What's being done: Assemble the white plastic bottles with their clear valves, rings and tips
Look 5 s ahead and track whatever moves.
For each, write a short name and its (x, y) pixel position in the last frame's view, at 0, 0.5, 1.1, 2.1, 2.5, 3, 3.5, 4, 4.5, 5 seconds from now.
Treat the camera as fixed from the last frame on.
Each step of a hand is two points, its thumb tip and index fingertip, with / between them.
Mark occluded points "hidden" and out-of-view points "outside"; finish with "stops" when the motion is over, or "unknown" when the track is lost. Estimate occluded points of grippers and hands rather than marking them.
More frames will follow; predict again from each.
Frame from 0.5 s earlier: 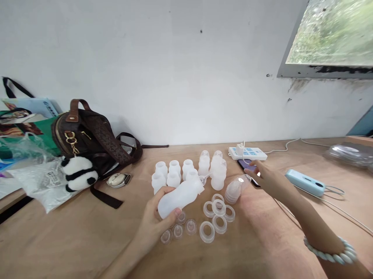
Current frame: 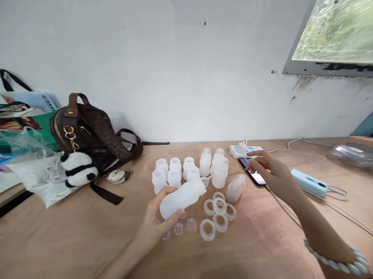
white plastic bottle: (179, 200) (191, 214) (185, 208) (176, 196) (202, 194) (204, 180) (204, 177) stops
translucent screw ring: (199, 187) (211, 202) (211, 202) (217, 200) (226, 195) (210, 180) (213, 183) (193, 226) (203, 226) (208, 219)
clear silicone nipple tip: (206, 181) (219, 198) (219, 203) (224, 197) (222, 192) (220, 187) (218, 183) (200, 226) (197, 238) (180, 205)
left hand: (183, 207)/(179, 197) (189, 222)/(193, 202) (182, 210)/(182, 206) (176, 203)/(175, 197) (188, 219)/(180, 187) (178, 207)/(177, 189) (180, 205)/(182, 197) (199, 223)/(201, 233) (194, 233)/(182, 241) (176, 204)/(169, 214)
right hand: (248, 161)/(245, 160) (204, 197)/(209, 203) (206, 219)/(205, 185) (216, 207)/(210, 183) (219, 198)/(217, 199) (205, 183)/(211, 186) (202, 188)/(207, 179) (197, 243)/(192, 229) (211, 241)/(202, 212) (209, 227)/(202, 220)

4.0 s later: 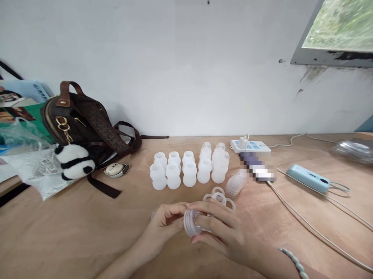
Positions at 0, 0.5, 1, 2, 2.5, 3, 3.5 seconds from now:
translucent screw ring: (191, 222) (201, 223) (206, 214) (205, 199) (208, 210) stops
clear silicone nipple tip: (199, 222) (195, 233) (178, 200) (179, 202) (177, 198) (168, 191) (143, 235)
left hand: (197, 219)/(199, 229) (192, 229)/(180, 236) (174, 199)/(166, 209) (175, 201)/(167, 212) (173, 198)/(169, 208) (168, 189)/(165, 198) (142, 227)/(141, 234)
right hand: (195, 239)/(190, 225) (209, 239)/(200, 208) (208, 222)/(201, 214) (205, 206)/(202, 199) (213, 216)/(205, 209) (212, 205)/(207, 201) (210, 195)/(209, 196)

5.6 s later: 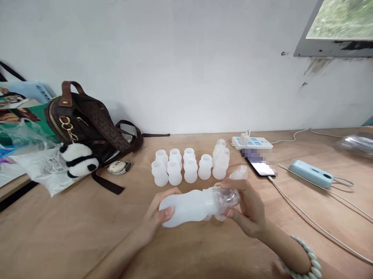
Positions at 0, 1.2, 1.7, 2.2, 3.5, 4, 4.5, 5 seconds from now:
white plastic bottle: (186, 208) hidden (186, 205) (187, 214) (190, 201) (213, 174) (204, 173) (205, 170)
clear dome cap: (230, 198) (247, 191) stops
translucent screw ring: (215, 201) hidden (209, 192) (214, 210) (220, 207) (228, 175) (222, 177) (216, 179)
clear silicone nipple tip: (227, 198) hidden (218, 189) (225, 207) (229, 209) (227, 197) (225, 187) (223, 180)
right hand: (230, 206)/(224, 186) (256, 191)/(254, 183) (241, 174)/(239, 175) (210, 223)/(209, 204) (214, 216)/(210, 201) (217, 173)/(225, 175) (204, 174)/(209, 173) (210, 184)/(215, 176)

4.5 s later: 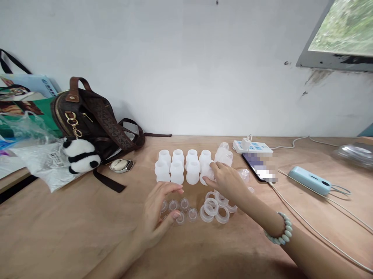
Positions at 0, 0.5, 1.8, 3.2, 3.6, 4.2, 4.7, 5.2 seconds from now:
translucent screw ring: (226, 179) (220, 181) (200, 226) (281, 180) (258, 193) (247, 197) (249, 197) (242, 199)
clear silicone nipple tip: (155, 213) (155, 213) (155, 213) (155, 213) (155, 213) (155, 213) (152, 205) (151, 205)
clear silicone nipple tip: (228, 189) (226, 182) (206, 227) (144, 220) (152, 230) (154, 222) (156, 214) (155, 213)
left hand: (178, 210)/(182, 190) (180, 206)/(185, 194) (204, 223)/(203, 228) (152, 220)/(148, 229) (149, 226)/(143, 234) (145, 217)/(153, 209) (151, 201)/(148, 206) (155, 217)/(155, 213)
right hand: (207, 176)/(212, 175) (213, 186)/(218, 178) (203, 245)/(198, 224) (281, 187)/(276, 168) (254, 196)/(252, 182) (245, 202)/(242, 187) (247, 201)/(245, 186) (241, 204)/(236, 190)

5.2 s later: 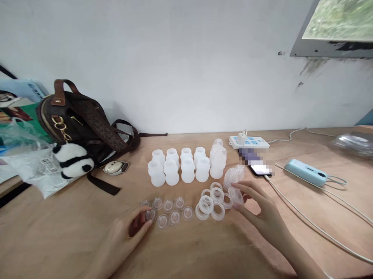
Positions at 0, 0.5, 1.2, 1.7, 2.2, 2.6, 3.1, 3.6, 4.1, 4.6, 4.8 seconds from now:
white plastic bottle: (217, 167) (217, 167) (216, 168) (194, 231) (182, 232) (174, 233) (201, 237) (192, 221) (186, 205) (133, 194) (165, 187)
clear dome cap: (222, 153) (222, 153) (222, 151) (223, 204) (291, 166) (246, 189) stops
translucent screw ring: (235, 196) (216, 196) (212, 198) stops
translucent screw ring: hidden hidden hidden (211, 211) (199, 216) (191, 219) (217, 229) (210, 216) (210, 202) (227, 173) (220, 192)
clear silicone nipple tip: hidden hidden hidden (220, 204) (208, 208) (200, 210) (227, 225) (222, 213) (217, 201) (235, 177) (231, 192)
left hand: (149, 219)/(150, 214) (148, 218)/(149, 210) (155, 212)/(156, 204) (202, 250)/(191, 202) unknown
right hand: (235, 201)/(230, 187) (220, 200)/(209, 189) (218, 153)/(219, 149) (213, 209)/(217, 195) (278, 163)/(281, 163) (243, 187)/(246, 178) (208, 224)/(215, 233) (209, 219)/(204, 203) (198, 205)/(193, 197) (224, 179)/(227, 166) (217, 197)/(214, 172)

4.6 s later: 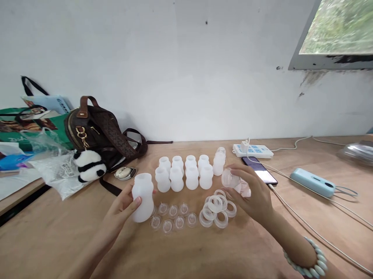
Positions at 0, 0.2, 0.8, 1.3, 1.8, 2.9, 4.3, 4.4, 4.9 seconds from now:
white plastic bottle: (143, 198) (171, 191) (235, 157) (219, 172) stops
translucent screw ring: (228, 179) (222, 197) (257, 160) (230, 168) (233, 169) (198, 212) (242, 162) (241, 161) (255, 188)
clear silicone nipple tip: (237, 183) (232, 197) (265, 163) (251, 165) (238, 166) (205, 212) (142, 222) (145, 222) (146, 220)
left hand: (143, 191)/(149, 180) (176, 198)/(173, 179) (187, 197)/(185, 177) (176, 194)/(179, 181) (177, 198)/(181, 188) (196, 209)/(204, 220) (139, 215)/(136, 226) (143, 214)/(141, 225) (136, 198)/(135, 197)
right hand: (226, 185)/(228, 173) (220, 203)/(217, 178) (245, 162)/(251, 166) (224, 171)/(230, 174) (224, 174)/(230, 164) (204, 222)/(200, 212) (242, 162)/(240, 159) (241, 163)/(239, 156) (255, 191)/(250, 183)

